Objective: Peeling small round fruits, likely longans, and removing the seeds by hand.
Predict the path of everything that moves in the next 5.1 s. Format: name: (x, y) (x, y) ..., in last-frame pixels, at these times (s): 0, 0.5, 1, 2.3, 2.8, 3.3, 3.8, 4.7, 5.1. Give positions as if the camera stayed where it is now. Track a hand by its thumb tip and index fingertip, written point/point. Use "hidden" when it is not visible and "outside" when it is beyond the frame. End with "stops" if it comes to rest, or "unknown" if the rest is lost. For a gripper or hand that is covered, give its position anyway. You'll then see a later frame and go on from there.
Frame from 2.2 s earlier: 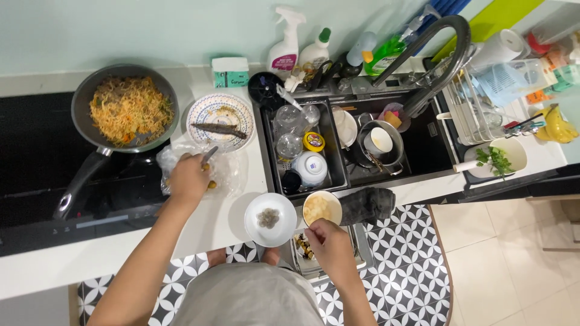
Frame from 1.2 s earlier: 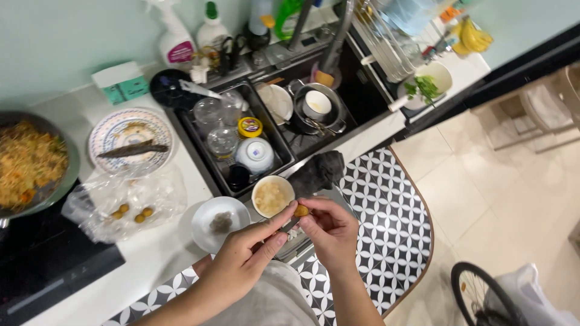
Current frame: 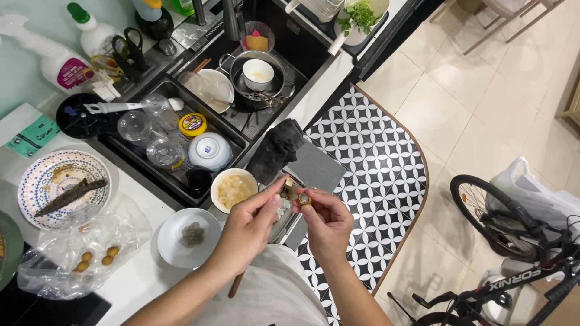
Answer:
small knife with wooden handle: (257, 243) (266, 217) (262, 227) (258, 232) (253, 221) (245, 230) (245, 240) (263, 220) (235, 235)
longan fruit: (304, 198) (305, 194) (291, 204) (289, 182) (284, 190) (282, 191) (283, 193) (287, 190) hidden
left hand: (276, 201)/(284, 181) (277, 209)/(284, 197) (274, 228)/(284, 198) (274, 223)/(279, 206) (270, 210)/(273, 186) (266, 205)/(274, 189) (263, 204)/(275, 192) (273, 220)/(269, 221) (246, 239)/(240, 244)
right hand: (306, 207)/(310, 196) (312, 198)/(305, 185) (299, 204)/(290, 197) (297, 178)/(292, 174) (287, 198)/(286, 184) (283, 199)/(282, 189) (286, 203)/(285, 192) (293, 192)/(290, 185) (301, 252)/(300, 250)

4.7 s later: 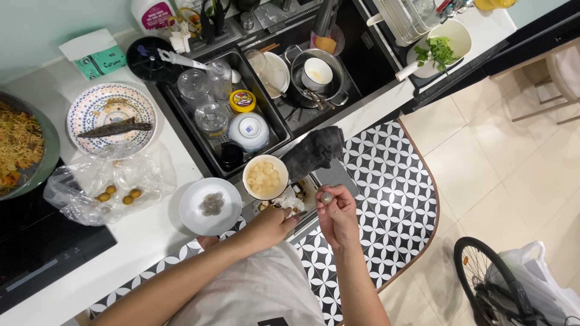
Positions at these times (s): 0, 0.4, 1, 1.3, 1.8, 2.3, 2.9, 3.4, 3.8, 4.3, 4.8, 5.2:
small knife with wooden handle: (286, 216) (259, 222) (165, 218) (125, 186) (168, 210) (263, 223) (258, 248) (268, 242) (263, 233) (294, 217) (296, 222) (282, 225)
longan fruit: (135, 193) (135, 193) (135, 193) (132, 193) (202, 200) (290, 204) (305, 207) (310, 199) (329, 200) (324, 204) (323, 207) (334, 202)
left hand: (298, 220)/(291, 220) (268, 229)/(260, 231) (180, 208)/(179, 204) (133, 193)/(122, 197) (193, 209)/(192, 193) (271, 225)/(278, 194) (289, 227)/(301, 201) (298, 210)/(307, 191) (293, 207)/(301, 192) (307, 218)/(318, 191) (307, 222)/(321, 200) (297, 228)/(320, 203)
right hand: (333, 201)/(330, 194) (331, 262)/(330, 260) unknown

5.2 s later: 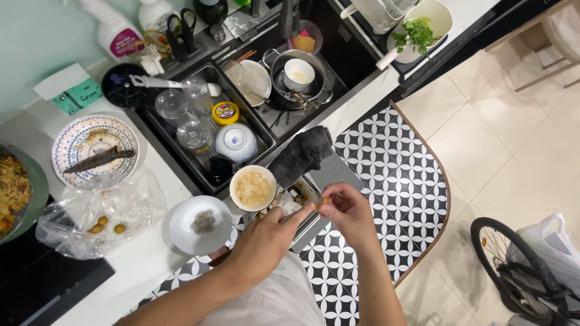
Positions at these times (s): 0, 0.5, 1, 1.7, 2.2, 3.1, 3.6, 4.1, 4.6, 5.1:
small knife with wooden handle: (272, 232) (291, 218) (288, 223) (276, 211) (291, 219) (284, 194) (285, 199) (284, 210) (280, 210) (280, 213)
longan fruit: (324, 201) (322, 202) (319, 204) (314, 214) (315, 204) (314, 182) (315, 189) (310, 191) (310, 195) (309, 196)
left hand: (288, 233)/(308, 204) (303, 224)/(308, 211) (306, 221)/(316, 199) (294, 208)/(303, 194) (304, 217)/(309, 197) (301, 189)/(312, 176) (299, 198)/(310, 186) (301, 211)/(304, 187) (298, 204)/(307, 190) (297, 206)/(306, 190)
right hand: (319, 208)/(322, 199) (327, 206)/(325, 197) (323, 207)/(319, 198) (318, 215)/(315, 207) (318, 207)/(317, 196) (318, 188)/(317, 176) (319, 197)/(316, 186) (313, 200)/(313, 187) (312, 204)/(315, 191) (312, 202)/(314, 194)

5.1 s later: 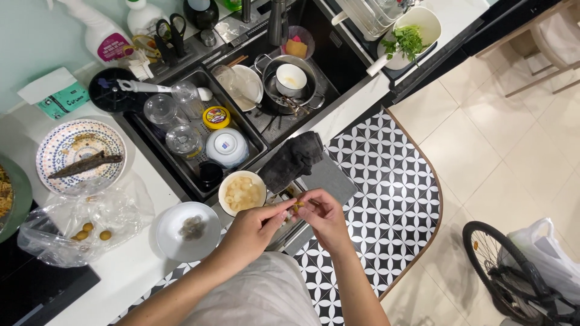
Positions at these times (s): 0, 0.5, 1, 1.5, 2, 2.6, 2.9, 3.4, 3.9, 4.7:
small knife with wooden handle: (268, 222) (268, 227) (283, 223) (250, 237) (234, 245) (236, 233) (230, 233) (235, 236) (242, 231) (242, 238)
longan fruit: (298, 205) (310, 205) (306, 204) (282, 214) (261, 216) (254, 213) (252, 213) (260, 213) (263, 208) (266, 217)
left hand: (285, 215)/(295, 199) (279, 227)/(279, 214) (286, 232)/(281, 221) (261, 240)/(270, 208) (245, 248)/(254, 215) (236, 237)/(245, 207) (232, 240)/(240, 206) (242, 240)/(254, 208) (245, 235)/(254, 204) (252, 237)/(258, 207)
right hand: (301, 211)/(303, 202) (315, 205)/(310, 199) (314, 206)/(307, 196) (285, 224)/(288, 209) (261, 232)/(264, 219) (255, 218)/(259, 206) (253, 220)/(254, 207) (262, 222)/(264, 205) (265, 214)/(269, 201) (264, 220)/(264, 207)

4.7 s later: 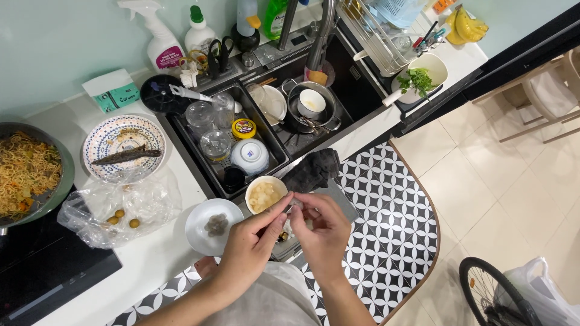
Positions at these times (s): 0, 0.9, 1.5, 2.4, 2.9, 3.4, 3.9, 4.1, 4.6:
small knife with wooden handle: (276, 219) (272, 218) (248, 201) (244, 197) (95, 216) (88, 198) (80, 180) (84, 182) (143, 228)
longan fruit: (295, 205) (294, 202) (270, 189) (266, 188) hidden hidden hidden hidden hidden
clear plastic bag of longans: (119, 208) (119, 208) (119, 208) (119, 208) (119, 208) (124, 195) (96, 186) (100, 184) (117, 194)
white bowl with peeled longans: (214, 226) (214, 226) (214, 226) (214, 226) (214, 226) (214, 226) (207, 217) (196, 213) (189, 196)
white trash bin lid: hidden hidden hidden hidden hidden (301, 231) (294, 218) stops
left hand: (285, 219)/(291, 193) (281, 218)/(288, 195) (263, 199)/(268, 183) (258, 197)/(256, 187) (122, 208)/(119, 203) (143, 200)/(120, 189) (94, 174)/(93, 176) (111, 178)/(81, 173) (159, 222)/(143, 217)
right hand: (293, 208)/(295, 195) (293, 207)/(292, 193) (276, 192)/(272, 183) (277, 190)/(275, 182) (311, 219)/(314, 220) (300, 228)/(296, 232) (232, 234)/(235, 238) (226, 225)/(236, 222) (200, 218)/(196, 205)

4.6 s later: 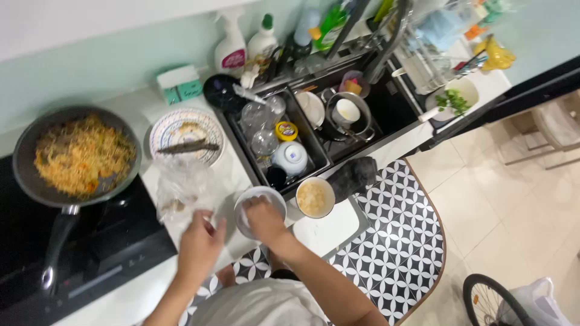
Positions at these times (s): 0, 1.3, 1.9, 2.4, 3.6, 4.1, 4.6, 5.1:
small knife with wooden handle: (208, 225) (386, 128) (355, 119) (345, 124) (280, 172) (265, 174) (274, 173) (213, 179)
white trash bin lid: (328, 230) (328, 230) (328, 230) (328, 230) (328, 230) (324, 235) (343, 252) (343, 248)
left hand: (223, 220)/(208, 214) (311, 107)/(313, 82) (341, 119)/(331, 117) (336, 130)/(333, 127) (286, 178)/(282, 189) (275, 186)/(266, 175) (283, 184)/(275, 176) (230, 180)/(227, 195)
right hand: (249, 220)/(246, 207) (391, 131)/(390, 136) (350, 104)/(349, 110) (338, 112)/(337, 114) (364, 127)/(362, 118) (344, 241)/(345, 200) (367, 245)/(364, 235) (369, 244)/(368, 225)

